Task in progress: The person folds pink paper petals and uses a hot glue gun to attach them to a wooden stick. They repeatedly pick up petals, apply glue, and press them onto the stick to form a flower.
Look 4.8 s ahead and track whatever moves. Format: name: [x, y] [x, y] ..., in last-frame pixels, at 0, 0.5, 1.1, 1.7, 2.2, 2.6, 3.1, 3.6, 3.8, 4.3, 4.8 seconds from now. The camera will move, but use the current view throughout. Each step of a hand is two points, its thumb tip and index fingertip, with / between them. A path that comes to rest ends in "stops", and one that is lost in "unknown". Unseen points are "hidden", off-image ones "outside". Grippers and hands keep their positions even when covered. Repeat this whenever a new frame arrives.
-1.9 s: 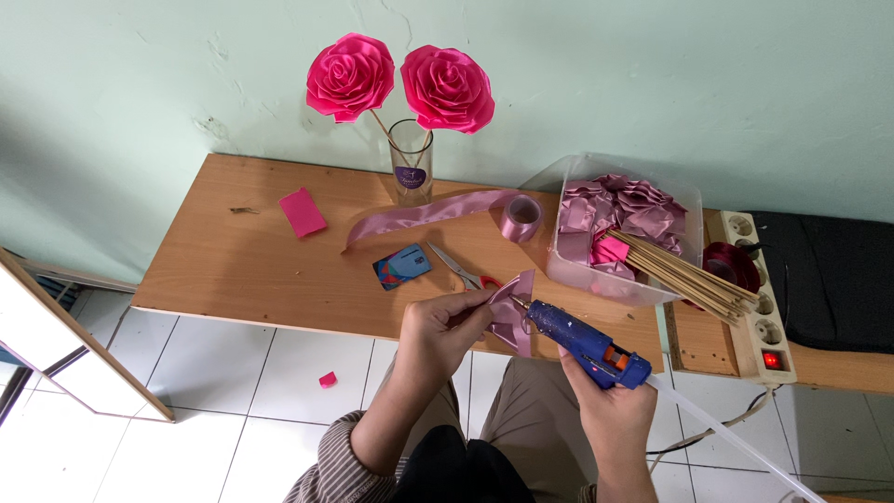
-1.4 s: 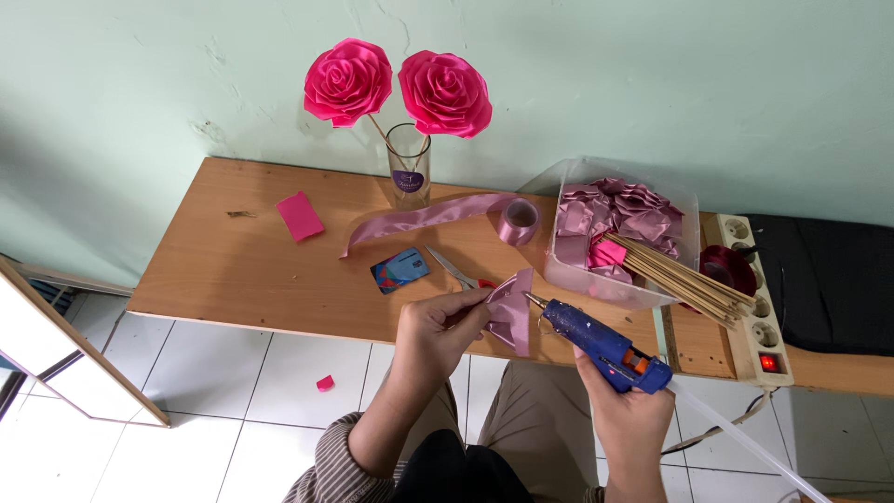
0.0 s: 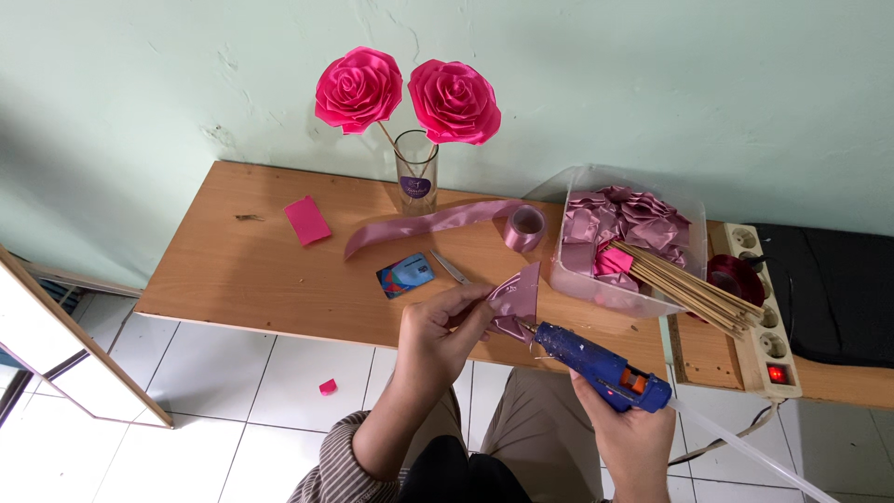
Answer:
blue hot glue gun: [596, 365] [606, 363] [555, 302] [512, 268] [533, 250] stops
mauve satin ribbon petal: [514, 300] [506, 300] [495, 294] [478, 278] [494, 274] [559, 274] [591, 241] [598, 254] [603, 258] [595, 261] [587, 261]
left hand: [497, 303]/[504, 300] [486, 301]/[494, 292] [472, 297]/[480, 283] [455, 281]/[459, 264] [474, 285]/[467, 261] [539, 284]/[532, 254] [577, 289]/[587, 282] [585, 288]/[589, 284] [593, 298]/[589, 291] [592, 301]/[581, 292] [572, 286]/[515, 273]
right hand: [576, 372]/[586, 389] [587, 371]/[600, 388] [534, 326]/[546, 318] [506, 285]/[519, 282] [510, 356]/[523, 330] [571, 327]/[596, 273] [597, 288]/[633, 242] [603, 322]/[651, 277] [607, 319]/[623, 306] [603, 302]/[616, 303] [595, 292]/[626, 283]

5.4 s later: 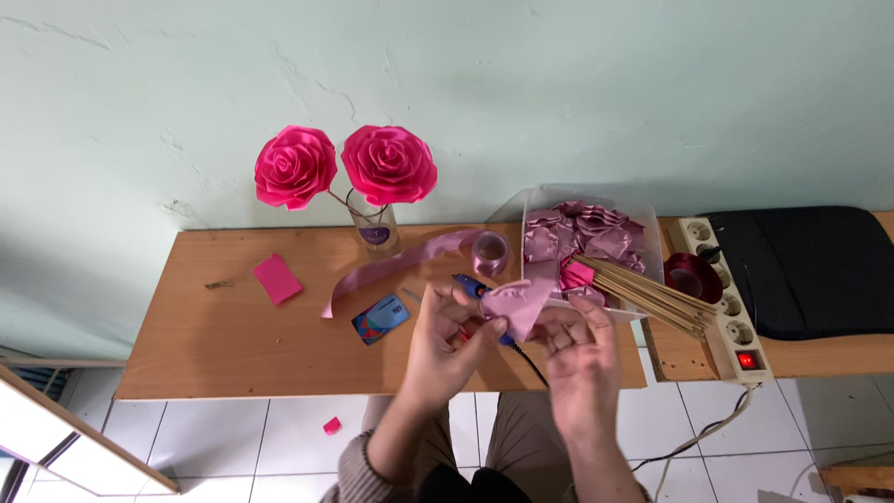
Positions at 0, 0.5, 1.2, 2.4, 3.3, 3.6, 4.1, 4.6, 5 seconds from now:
mauve satin ribbon petal: [518, 303] [535, 367] [558, 337] [572, 350] [542, 346] [673, 249] hidden hidden hidden
left hand: [500, 323]/[465, 309] [504, 368]/[496, 309] [533, 376]/[539, 374] [545, 369]/[533, 364] [530, 352]/[495, 326] [441, 330]/[426, 303] [441, 332]/[440, 314] [436, 331]/[431, 313] [432, 328]/[426, 312]
right hand: [586, 357]/[574, 300] [646, 386]/[540, 361] [620, 427]/[591, 335] [557, 371]/[577, 373] [553, 363]/[572, 378] [667, 259]/[702, 251] [575, 277]/[574, 259] [541, 289]/[538, 273] [537, 285]/[531, 266]

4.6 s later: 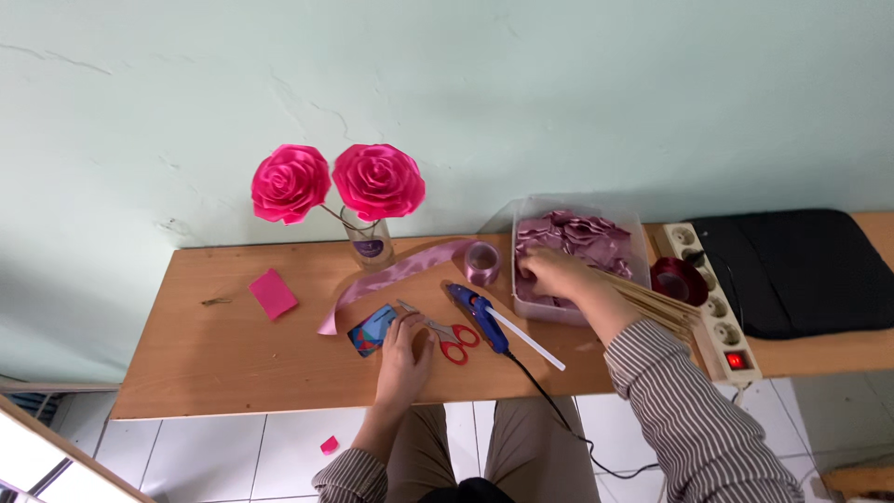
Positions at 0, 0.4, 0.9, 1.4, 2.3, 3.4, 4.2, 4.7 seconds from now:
blue hot glue gun: [478, 314] [478, 314] [478, 314] [478, 314] [478, 314] [466, 304] [533, 334] [534, 333]
mauve satin ribbon petal: hidden hidden [540, 267] [520, 342] [517, 364] [423, 341] [452, 335] [454, 338]
left hand: [431, 338]/[425, 320] [426, 334]/[420, 320] [423, 336]/[423, 329] [473, 326]/[491, 299] [446, 307]/[453, 296] [419, 329]/[415, 323] [444, 321]/[443, 319] [447, 323]/[448, 323]
right hand: [532, 295]/[528, 279] [529, 291]/[522, 273] [548, 269]/[544, 265] [532, 345]/[507, 351] [528, 359]/[555, 391] [454, 322]/[473, 316] [519, 343]/[529, 356] [524, 344]/[531, 355]

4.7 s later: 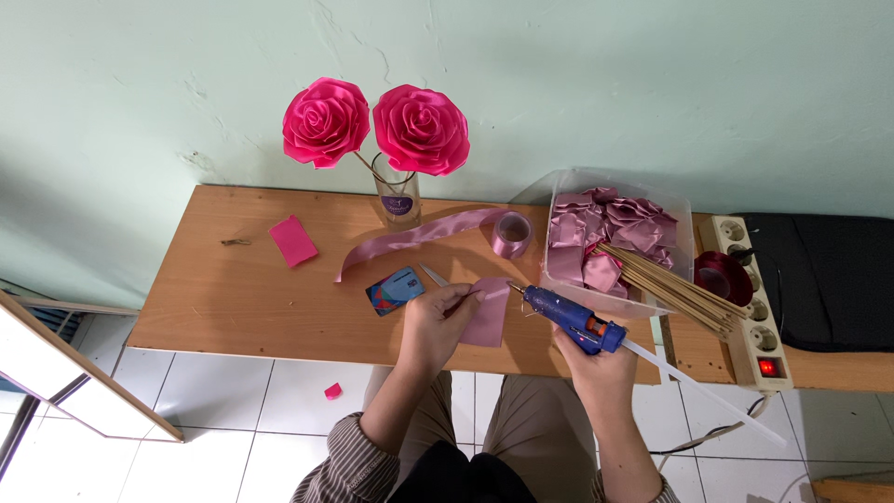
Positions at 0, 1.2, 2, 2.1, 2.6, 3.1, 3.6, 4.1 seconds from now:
blue hot glue gun: [571, 317] [573, 335] [559, 332] [552, 328] [501, 282] [507, 287] [502, 277] [502, 277]
mauve satin ribbon petal: [485, 312] [475, 281] [470, 282] [470, 281] [453, 280] [460, 283] [524, 326] [565, 328]
left hand: [479, 296]/[480, 295] [461, 272]/[450, 291] [455, 273]/[452, 285] [453, 270]/[454, 275] [432, 273]/[434, 271] [442, 274]/[437, 288] [511, 302]/[489, 319] [551, 348]/[529, 293]
right hand: [558, 327]/[564, 339] [556, 343]/[565, 351] [549, 342]/[560, 336] [548, 342]/[562, 352] [499, 292]/[513, 296] [502, 318]/[527, 285] [578, 376]/[577, 349] [582, 373]/[581, 356]

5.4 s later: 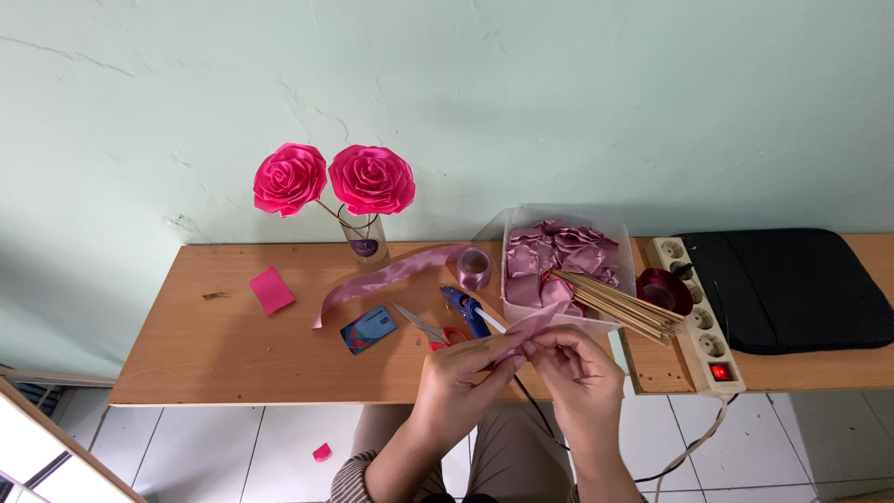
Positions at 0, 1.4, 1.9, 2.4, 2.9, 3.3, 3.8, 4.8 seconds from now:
mauve satin ribbon petal: [528, 331] [518, 333] [483, 357] [488, 365] [477, 378] [481, 373] [498, 365] [491, 350]
left hand: [519, 358]/[526, 336] [493, 350]/[476, 326] [471, 342]/[473, 340] [478, 349]/[479, 348] [473, 343]/[486, 358] [482, 337]/[498, 335] [506, 332]/[509, 340] [502, 320]/[504, 322]
right hand: [527, 349]/[529, 343] [510, 354]/[506, 346] [491, 371]/[488, 365] [514, 351]/[522, 346] [506, 361]/[494, 357] [514, 359]/[498, 350] [531, 357]/[519, 334] [503, 340]/[501, 343]

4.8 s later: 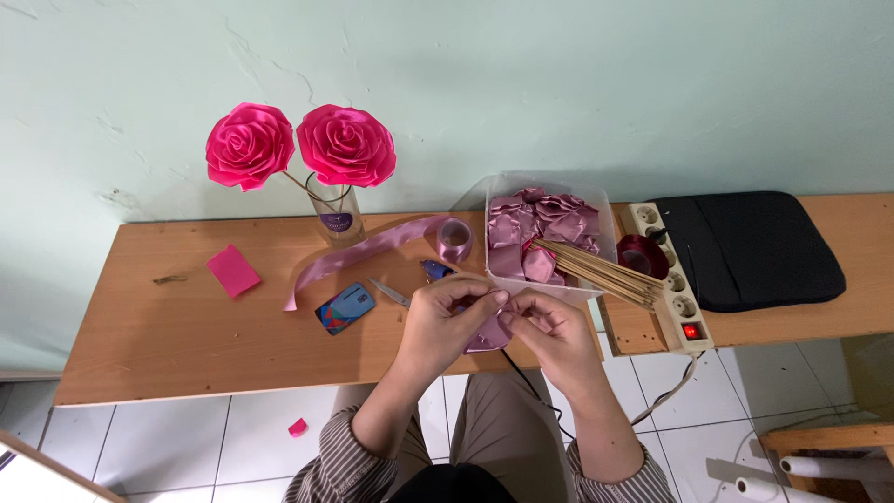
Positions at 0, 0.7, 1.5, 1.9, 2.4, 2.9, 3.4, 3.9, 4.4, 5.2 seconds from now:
blue hot glue gun: [437, 271] [437, 271] [461, 286] [531, 331] [531, 337] [527, 336] [536, 333] [535, 332] [528, 346] [537, 342]
mauve satin ribbon petal: [490, 330] [422, 295] [414, 301] [445, 307] [454, 313] [453, 312] [448, 311] [449, 313] [437, 298] [437, 296]
left hand: [501, 298]/[503, 300] [422, 305]/[423, 294] [399, 308]/[407, 293] [427, 307]/[441, 298] [437, 311]/[450, 303] [435, 311]/[450, 304] [430, 311]/[447, 300] [433, 313]/[446, 314] [420, 301]/[436, 292] [418, 301]/[431, 289]
right hand: [501, 318]/[500, 322] [457, 331]/[449, 324] [444, 308]/[469, 307] [508, 340]/[529, 366] [513, 344]/[530, 368] [507, 345]/[526, 372] [519, 343]/[534, 367] [519, 342]/[538, 365] [510, 353]/[521, 362] [519, 351]/[539, 375]

